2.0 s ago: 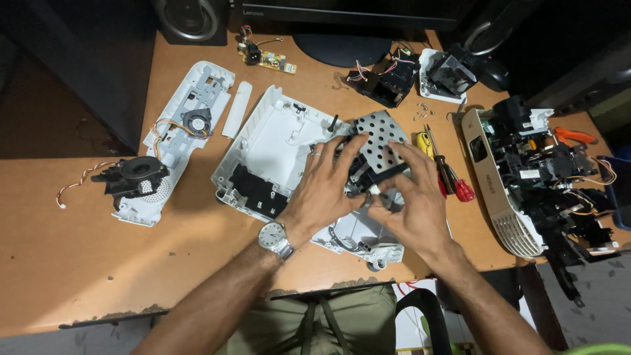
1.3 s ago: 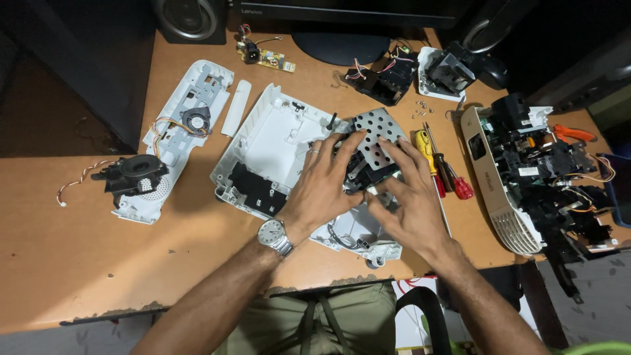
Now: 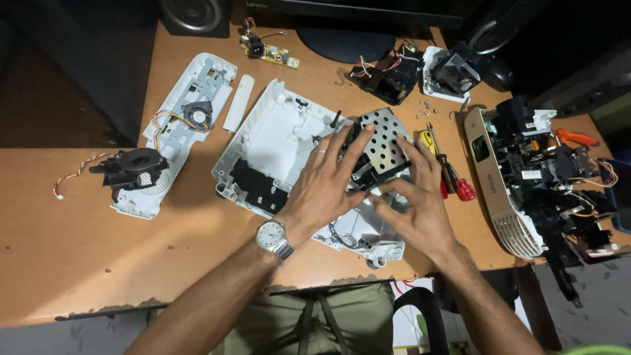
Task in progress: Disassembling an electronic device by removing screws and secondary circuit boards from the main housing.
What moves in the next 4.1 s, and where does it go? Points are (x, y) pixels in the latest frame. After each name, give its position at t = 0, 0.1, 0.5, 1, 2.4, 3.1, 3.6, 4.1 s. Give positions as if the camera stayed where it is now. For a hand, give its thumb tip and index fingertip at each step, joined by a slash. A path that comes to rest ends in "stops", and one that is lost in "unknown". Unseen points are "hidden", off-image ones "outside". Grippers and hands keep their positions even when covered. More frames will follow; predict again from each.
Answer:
left hand: (364, 192)/(373, 125) (362, 190)/(375, 130) (361, 195)/(348, 193) (356, 193)/(355, 197) (356, 192)/(358, 194) (357, 197)/(356, 202) (356, 200)/(357, 204) (350, 208)/(354, 209)
right hand: (373, 200)/(379, 196) (373, 201)/(378, 197) (373, 200)/(378, 194) (374, 198)/(378, 193) (374, 200)/(381, 199) (372, 208)/(383, 199) (365, 194)/(418, 147) (368, 185)/(416, 140)

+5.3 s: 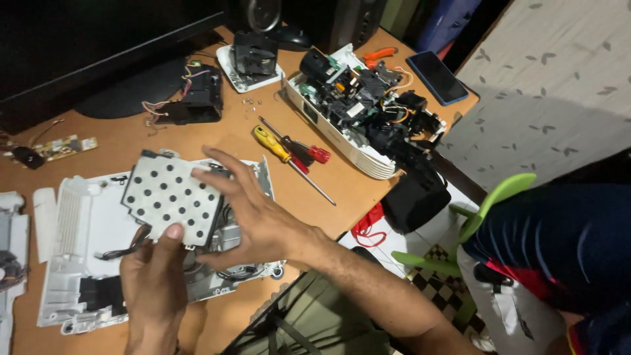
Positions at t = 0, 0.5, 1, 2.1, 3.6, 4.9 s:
power supply module with perforated metal cover: (175, 200) (180, 205) (176, 205) (191, 203) (159, 211) (144, 197)
left hand: (176, 228)/(175, 210) (180, 230)/(165, 198) (187, 234)/(167, 202) (205, 237)/(175, 225) (140, 270)/(158, 215) (165, 238)/(137, 220)
right hand: (200, 262)/(196, 173) (203, 259)/(201, 173) (208, 231)/(218, 156) (263, 216)/(260, 189) unknown

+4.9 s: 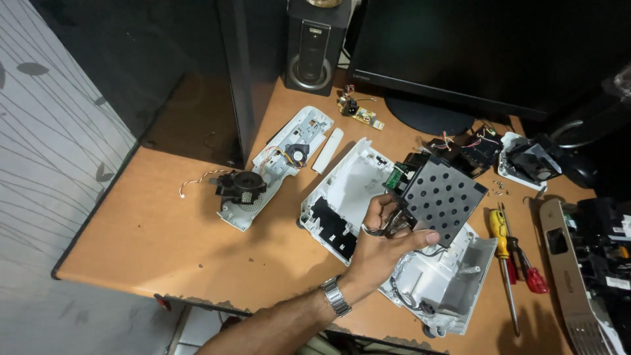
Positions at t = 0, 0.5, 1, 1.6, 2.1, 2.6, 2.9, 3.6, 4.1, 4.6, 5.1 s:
power supply module with perforated metal cover: (437, 199) (447, 204) (464, 198) (481, 163) (471, 164) (468, 173) (469, 175) (449, 168) (429, 170) (422, 177) (420, 178)
left hand: (432, 237)/(404, 203) (446, 256)/(400, 194) (460, 276)/(412, 186) (441, 240)/(455, 235) (441, 171)/(437, 154) (430, 169)/(431, 163) (431, 169)/(428, 161) (440, 172)/(414, 141) (415, 160)/(404, 153) (435, 138)/(423, 158) (424, 152)/(407, 153)

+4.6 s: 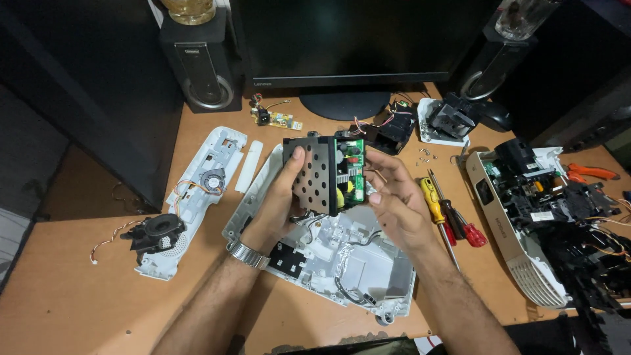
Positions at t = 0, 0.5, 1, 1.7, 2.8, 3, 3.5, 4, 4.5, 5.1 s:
power supply module with perforated metal cover: (324, 175) (324, 176) (349, 177) (359, 188) (362, 180) (361, 180) (363, 183) (361, 184) (362, 193) (360, 185)
left hand: (308, 138)/(326, 154) (307, 153)/(312, 153) (351, 212)/(311, 135) (358, 220)/(326, 149) (346, 198)/(334, 172) (338, 194)/(335, 173) (334, 191)/(341, 178) (332, 189)/(341, 185) (338, 199)/(344, 202) (335, 192)/(338, 182)
right hand: (372, 196)/(371, 152) (376, 199)/(373, 151) (359, 213)/(384, 155) (364, 212)/(389, 156) (360, 197)/(414, 165) (355, 202)/(427, 168) (361, 202)/(386, 185) (348, 212)/(382, 170) (346, 218)/(384, 192) (350, 220)/(388, 176)

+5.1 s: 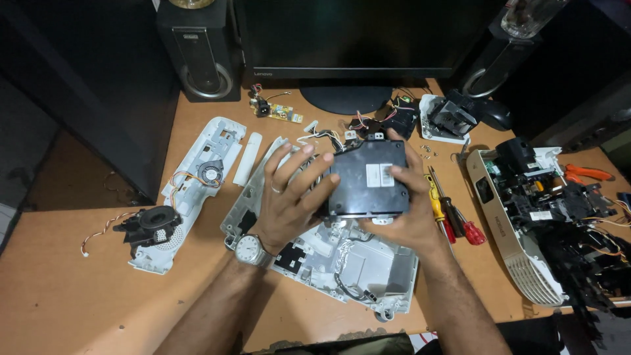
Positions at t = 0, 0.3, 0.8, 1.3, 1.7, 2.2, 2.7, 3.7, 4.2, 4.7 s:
power supply module with perforated metal cover: (367, 180) (376, 185) (412, 145) (402, 138) (429, 128) (382, 102) (326, 102) (324, 112) (323, 115) (326, 111)
left hand: (341, 187)/(346, 176) (359, 200)/(354, 157) (313, 179)/(303, 108) (320, 158)/(336, 148) (284, 139)/(299, 136) (230, 118)/(254, 120) (226, 118)/(249, 125) (252, 136)/(260, 143) (261, 154)/(267, 154) (257, 159)/(266, 157)
right hand: (354, 215)/(397, 172) (365, 213)/(404, 152) (401, 182)/(399, 162) (432, 139)/(403, 152) (445, 139)/(415, 146) (378, 110)/(371, 127) (322, 103)/(342, 117) (326, 110)/(343, 124) (327, 113)/(342, 129) (306, 172)/(301, 158)

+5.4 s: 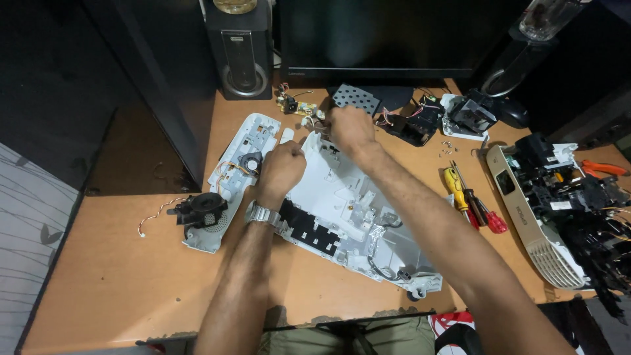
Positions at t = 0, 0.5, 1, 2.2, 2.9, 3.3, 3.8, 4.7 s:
white plastic projector bottom housing: (350, 214) (350, 214) (356, 211) (405, 186) (443, 108) (424, 130) (426, 132) (391, 202)
left hand: (295, 152)/(298, 151) (305, 152)/(302, 152) (308, 155)/(301, 159) (344, 131)/(332, 131) (280, 88)/(268, 74) (280, 92)/(304, 66) (255, 91)/(284, 52) (309, 166)/(310, 181)
right hand: (333, 129)/(331, 132) (350, 134)/(354, 126) (421, 210)/(459, 193) (438, 206)/(477, 196) (506, 140)/(561, 137) (510, 146)/(583, 161) (509, 158)/(580, 163) (431, 195)/(465, 174)

